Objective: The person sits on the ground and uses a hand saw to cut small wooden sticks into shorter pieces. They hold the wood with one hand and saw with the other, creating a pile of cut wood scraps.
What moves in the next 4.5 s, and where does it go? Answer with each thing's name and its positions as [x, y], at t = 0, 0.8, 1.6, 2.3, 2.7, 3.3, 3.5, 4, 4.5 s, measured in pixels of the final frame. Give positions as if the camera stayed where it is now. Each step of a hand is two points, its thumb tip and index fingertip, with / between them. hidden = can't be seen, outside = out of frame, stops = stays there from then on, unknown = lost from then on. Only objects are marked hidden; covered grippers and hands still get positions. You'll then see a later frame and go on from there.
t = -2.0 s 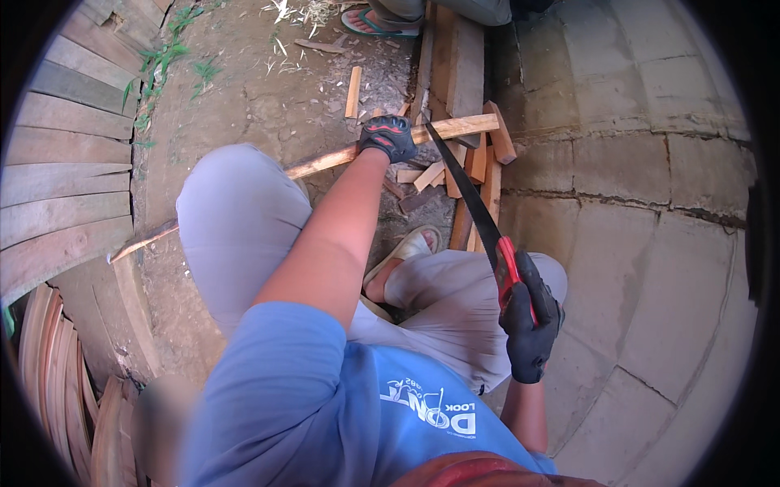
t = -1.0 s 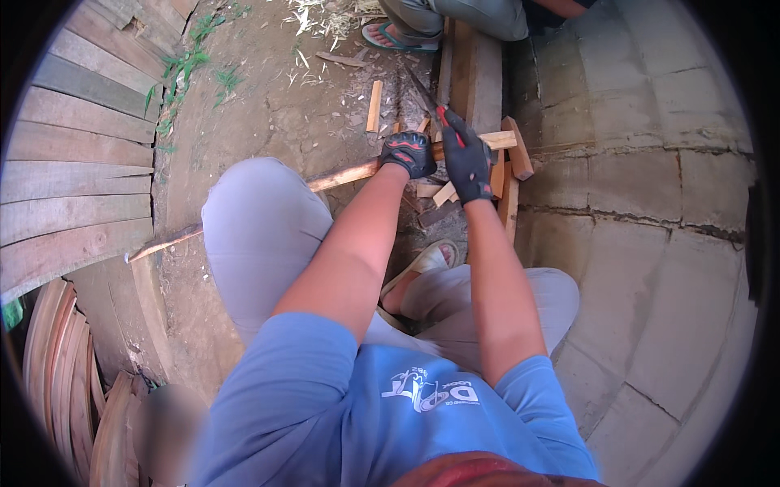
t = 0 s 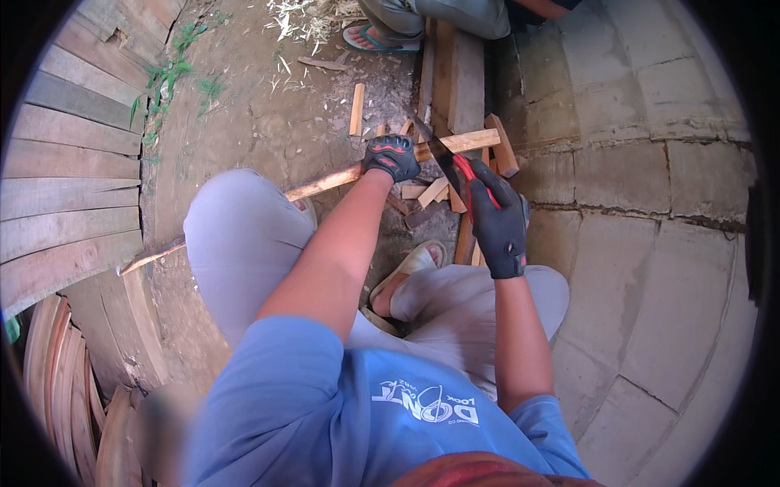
hand saw with red handle and black blade: [451, 164] [420, 113] [480, 229] [471, 201] [449, 165] [422, 112] [416, 114] [429, 122] [489, 236]
right hand: [477, 184]/[477, 170] [428, 121]/[430, 113] [498, 275]/[506, 245] [495, 241]/[503, 217] [470, 196]/[476, 177] [427, 128]/[434, 117] [425, 125]/[431, 114] [446, 155]/[451, 138] [515, 282]/[520, 258]

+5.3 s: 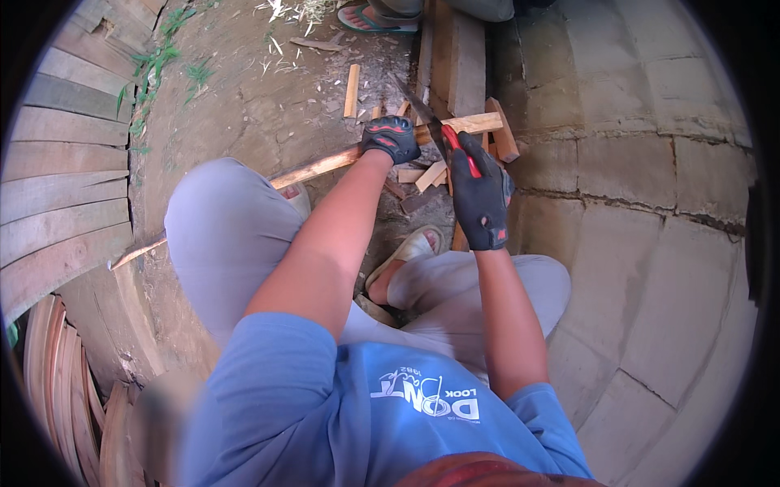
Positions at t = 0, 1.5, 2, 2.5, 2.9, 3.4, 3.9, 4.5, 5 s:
hand saw with red handle and black blade: [440, 133] [419, 96] [418, 89] [463, 182] [481, 196] [443, 140] [424, 112] [428, 112] [432, 112]
right hand: [460, 153]/[462, 140] [428, 112]/[431, 100] [432, 118]/[438, 102] [488, 222]/[493, 198] [510, 238]/[514, 216] [465, 156]/[468, 142] [435, 120]/[440, 111] [444, 142]/[446, 125] [443, 160]/[452, 136]

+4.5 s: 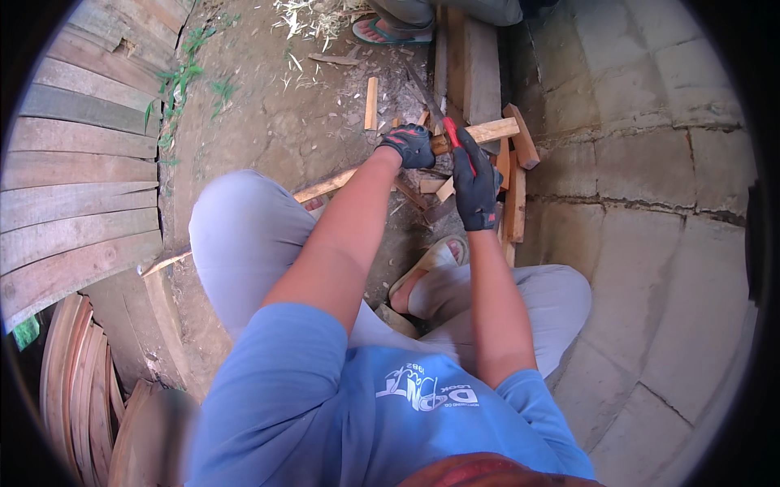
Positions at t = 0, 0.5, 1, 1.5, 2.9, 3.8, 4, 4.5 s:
hand saw with red handle and black blade: [444, 121] [449, 121] [479, 169] [486, 213] [482, 186] [484, 189] [489, 189] [467, 184]
long pointed wooden stick (wooden sword): [334, 184] [335, 177] [339, 180] [338, 169] stops
right hand: [461, 150]/[462, 133] [461, 168]/[470, 144] [499, 219]/[510, 189] [505, 269]/[516, 241] [507, 222]/[514, 196] [499, 231]/[507, 204] [501, 232]/[508, 204] [483, 225]/[489, 198]

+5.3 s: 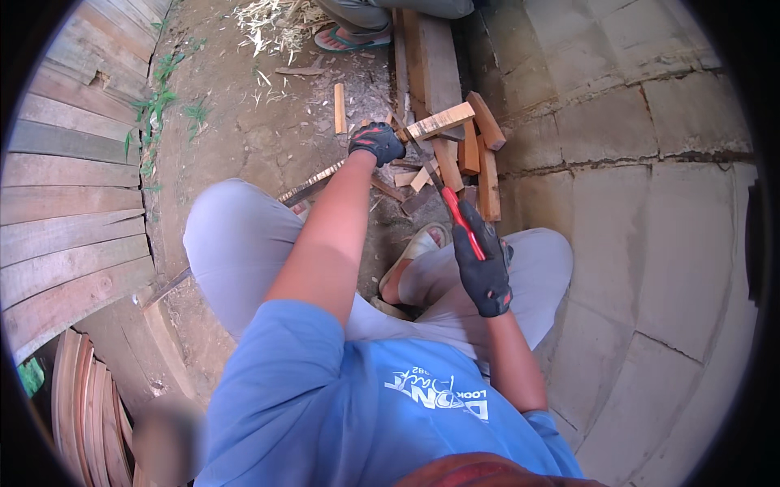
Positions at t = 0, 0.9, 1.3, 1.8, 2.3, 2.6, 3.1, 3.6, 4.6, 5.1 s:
hand saw with red handle and black blade: [442, 190] [455, 193] [474, 175] [456, 192] [455, 194] [438, 175] [430, 156] [415, 148] [470, 213] [459, 183]
right hand: [457, 231]/[461, 204] [485, 241]/[489, 212] [499, 213]/[501, 187] [489, 237]/[492, 205] [484, 234]/[485, 203] [462, 209]/[464, 180] [450, 180]/[451, 163] [425, 179]/[428, 158] [493, 257]/[496, 230] [485, 217]/[487, 188]

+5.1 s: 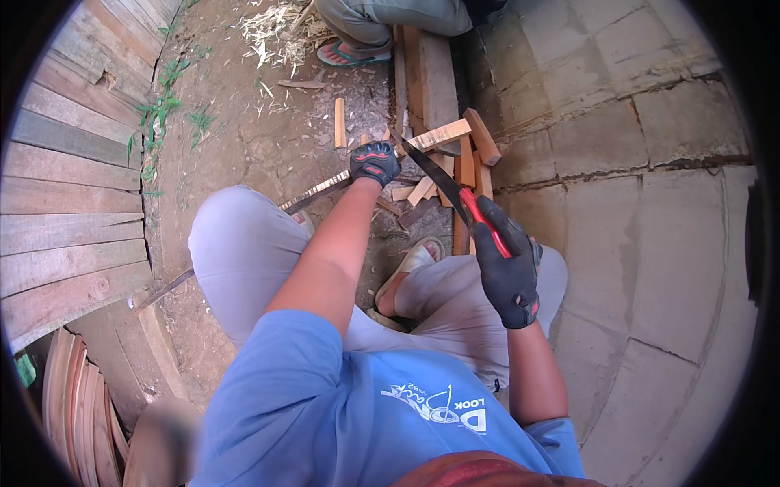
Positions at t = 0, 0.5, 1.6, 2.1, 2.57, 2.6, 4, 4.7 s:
hand saw with red handle and black blade: [457, 196] [455, 199] [506, 243] [404, 119] [382, 114] [382, 120] [462, 222] [409, 141]
right hand: [481, 229]/[484, 201] [486, 232]/[487, 208] [524, 302]/[535, 276] [419, 144]/[423, 121] [394, 117]/[398, 107] [395, 121]/[399, 110] [484, 266]/[486, 239] [426, 154]/[426, 138]

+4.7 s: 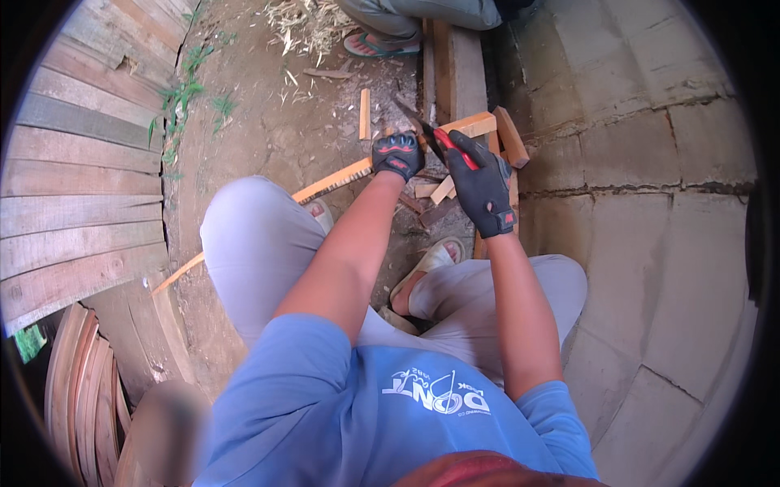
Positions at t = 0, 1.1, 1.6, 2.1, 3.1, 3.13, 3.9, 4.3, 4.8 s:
hand saw with red handle and black blade: [434, 138] [441, 146] [431, 140] [433, 145] [443, 154] [444, 155] [429, 141] [426, 136] [439, 158]
left hand: [416, 147]/[409, 143] [416, 150]/[404, 143] [413, 155]/[401, 143] [422, 153]/[408, 145] [437, 161]/[424, 150] [438, 162]/[424, 150] [427, 155]/[422, 150] stops
right hand: [451, 152]/[452, 135] [451, 169]/[451, 149] [430, 164]/[437, 138] [433, 192]/[449, 153] [467, 197]/[473, 174] [467, 197]/[473, 174] [448, 155]/[457, 139] [443, 150]/[453, 133] [456, 194]/[464, 169]

